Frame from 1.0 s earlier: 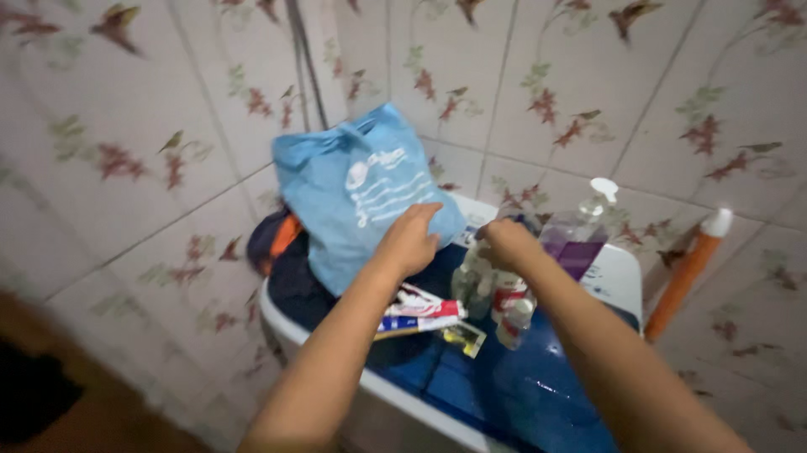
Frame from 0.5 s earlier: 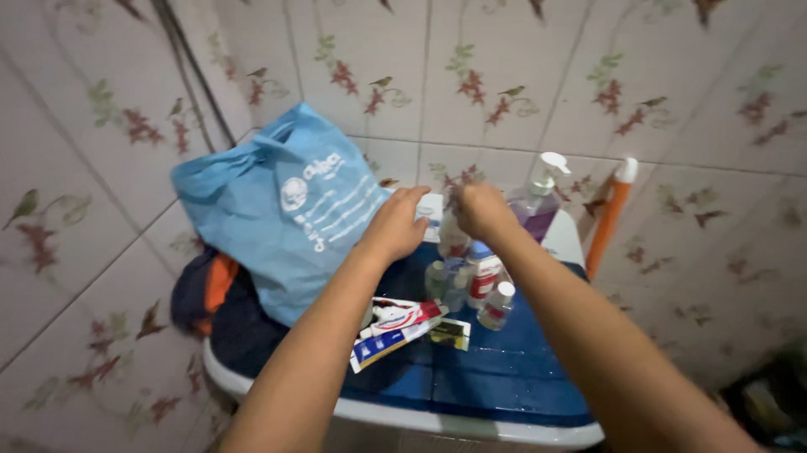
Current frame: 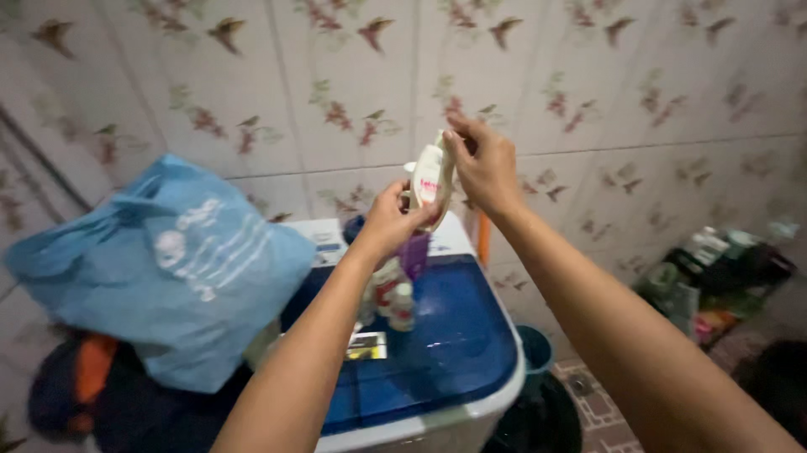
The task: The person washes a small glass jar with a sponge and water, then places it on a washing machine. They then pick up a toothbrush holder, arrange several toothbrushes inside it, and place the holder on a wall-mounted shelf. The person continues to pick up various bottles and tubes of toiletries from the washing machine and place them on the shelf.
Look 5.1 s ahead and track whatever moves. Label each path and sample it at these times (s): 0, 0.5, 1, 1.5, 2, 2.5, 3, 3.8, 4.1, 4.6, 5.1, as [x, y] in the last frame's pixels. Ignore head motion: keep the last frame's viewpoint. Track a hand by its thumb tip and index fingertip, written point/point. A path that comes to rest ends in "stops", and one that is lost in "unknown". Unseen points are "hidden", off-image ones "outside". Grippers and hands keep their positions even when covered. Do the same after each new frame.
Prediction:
small white bottle with pink label: [431, 184] [745, 171] outside outside outside outside [805, 170] [712, 220] [712, 223] [712, 224] [718, 227]
left hand: [436, 207]/[425, 186] [669, 185]/[652, 171] outside outside outside outside [777, 181]/[775, 180] [710, 228]/[711, 231] [703, 226]/[710, 231] [708, 221]/[715, 225] [708, 219]/[711, 223]
right hand: [447, 134]/[453, 117] [692, 143]/[663, 155] outside outside outside outside outside [725, 216]/[721, 215] [723, 218]/[719, 217] stops

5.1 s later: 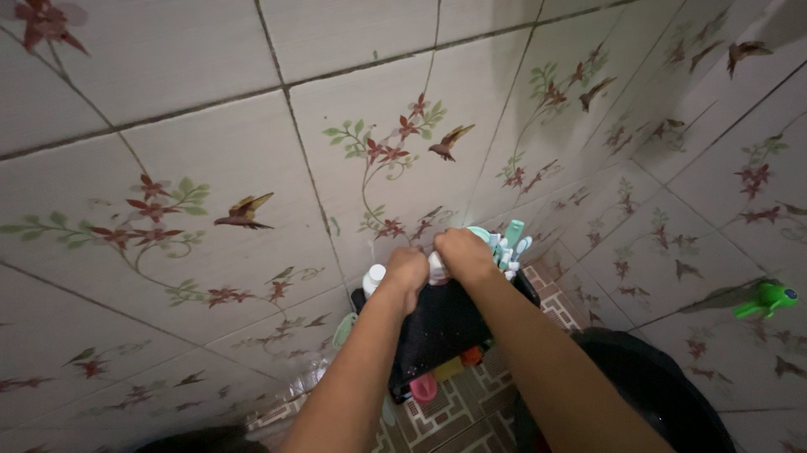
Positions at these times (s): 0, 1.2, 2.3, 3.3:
small white bottle with pink label: [438, 268] outside hidden hidden
left hand: [422, 254]/[431, 257] outside unknown
right hand: [447, 252]/[446, 251] [95, 110]/outside unknown

